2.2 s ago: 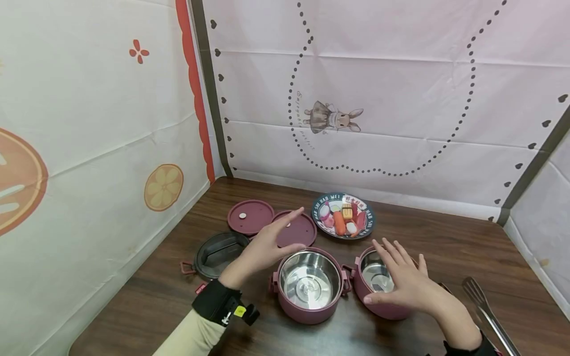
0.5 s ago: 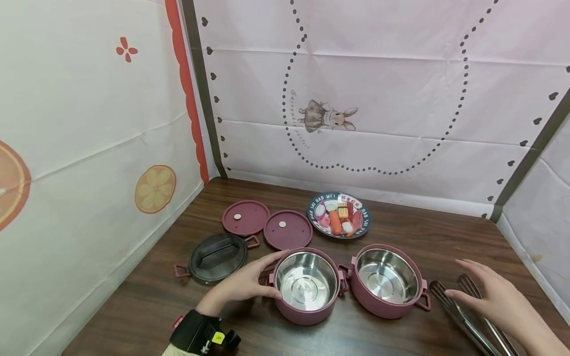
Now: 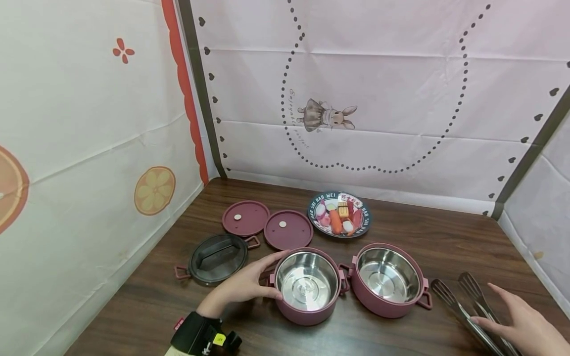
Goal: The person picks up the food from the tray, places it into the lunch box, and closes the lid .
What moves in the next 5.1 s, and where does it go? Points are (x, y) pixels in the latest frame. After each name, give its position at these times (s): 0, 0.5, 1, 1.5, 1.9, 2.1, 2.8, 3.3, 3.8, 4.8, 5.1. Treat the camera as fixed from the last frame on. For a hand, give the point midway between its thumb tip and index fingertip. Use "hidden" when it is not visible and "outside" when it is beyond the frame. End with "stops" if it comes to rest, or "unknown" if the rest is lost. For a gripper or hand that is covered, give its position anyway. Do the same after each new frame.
metal tongs: (479, 322) (477, 319) (479, 310) (482, 299) (481, 293) (482, 290) (467, 271) (450, 252) (438, 234) (403, 209) (393, 212)
right hand: (467, 299) (472, 323) unknown

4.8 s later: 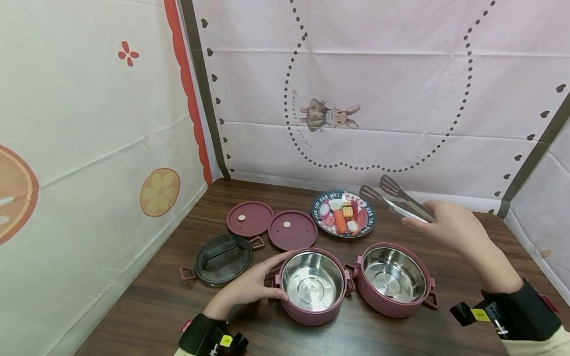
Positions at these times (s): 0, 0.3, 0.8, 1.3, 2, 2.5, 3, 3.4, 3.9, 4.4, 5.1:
metal tongs: (411, 209) (401, 212) (387, 217) (383, 227) (380, 230) (381, 230) (384, 231) (377, 234) (370, 245) (362, 259) (366, 263)
orange and white toy sushi: (352, 226) (352, 226) (352, 226) (352, 226) (355, 226) (357, 225) (357, 222) (347, 223) (332, 231) (318, 244) (317, 276)
right hand: (397, 220) (387, 220) (376, 225) (374, 238) (372, 241) (374, 240) (377, 241) (370, 238) (360, 250) (354, 264) (357, 268)

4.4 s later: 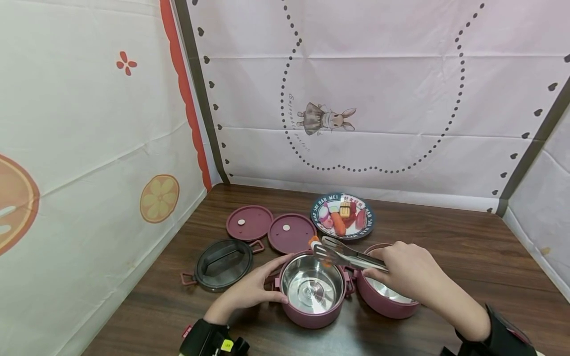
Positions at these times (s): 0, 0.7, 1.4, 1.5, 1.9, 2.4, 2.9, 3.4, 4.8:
metal tongs: (361, 260) (364, 264) (368, 257) (368, 255) (371, 245) (370, 234) (365, 229) (363, 230) (373, 224)
orange and white toy sushi: (317, 246) (318, 280) stops
right hand: (353, 265) (356, 269) (360, 261) (360, 259) (363, 250) (363, 241) (361, 240) (360, 240) (369, 235)

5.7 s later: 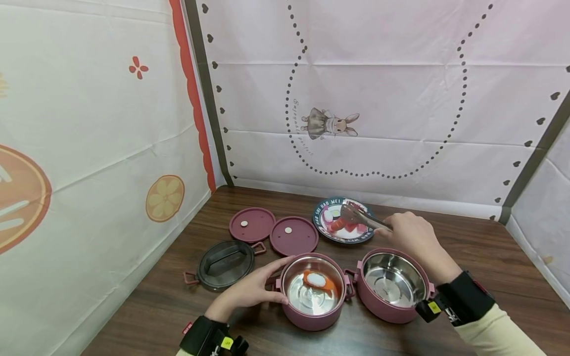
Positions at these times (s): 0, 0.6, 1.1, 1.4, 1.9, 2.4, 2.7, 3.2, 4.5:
metal tongs: (374, 223) (373, 226) (370, 241) (366, 251) (361, 262) (379, 234) (392, 224) (402, 219) (387, 228)
toy sausage: (338, 224) (331, 225) (322, 239) (316, 253) (315, 277) (307, 292) stops
right hand: (369, 232) (364, 232) (361, 245) (358, 257) (353, 266) (368, 240) (383, 232) (390, 225) (383, 238)

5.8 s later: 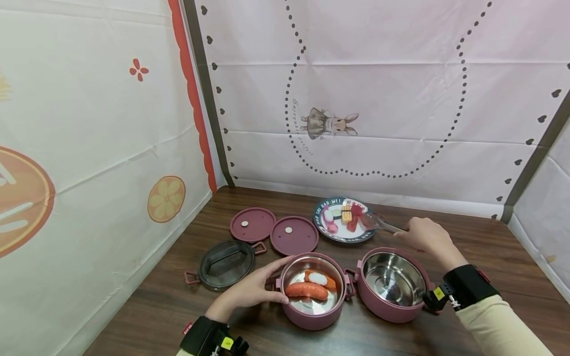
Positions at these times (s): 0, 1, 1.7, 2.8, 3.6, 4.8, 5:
metal tongs: (394, 229) (404, 232) (407, 236) (390, 259) (381, 282) (380, 275) (380, 273)
red tuna toy sushi: (363, 222) (362, 222) (361, 214) (327, 239) (313, 276) (316, 294) (316, 294)
right hand: (389, 240) (397, 245) (393, 245) (375, 262) (376, 289) (371, 281) (374, 281)

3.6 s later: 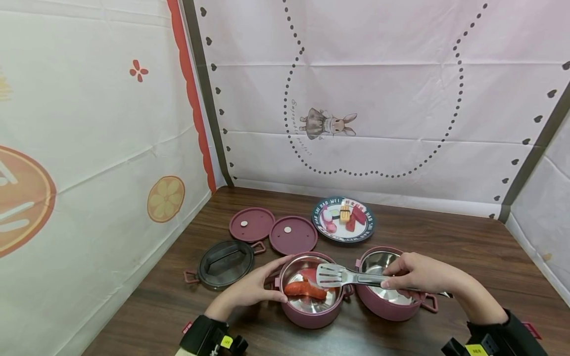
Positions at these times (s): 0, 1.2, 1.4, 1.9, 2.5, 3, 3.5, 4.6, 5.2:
metal tongs: (379, 281) (378, 274) (377, 272) (379, 253) (382, 239) (376, 229) (370, 224) (357, 226) (354, 230)
red tuna toy sushi: (312, 275) (315, 293) stops
right hand: (374, 287) (369, 280) (372, 279) (372, 261) (373, 245) (366, 232) (360, 229) (352, 235) (349, 240)

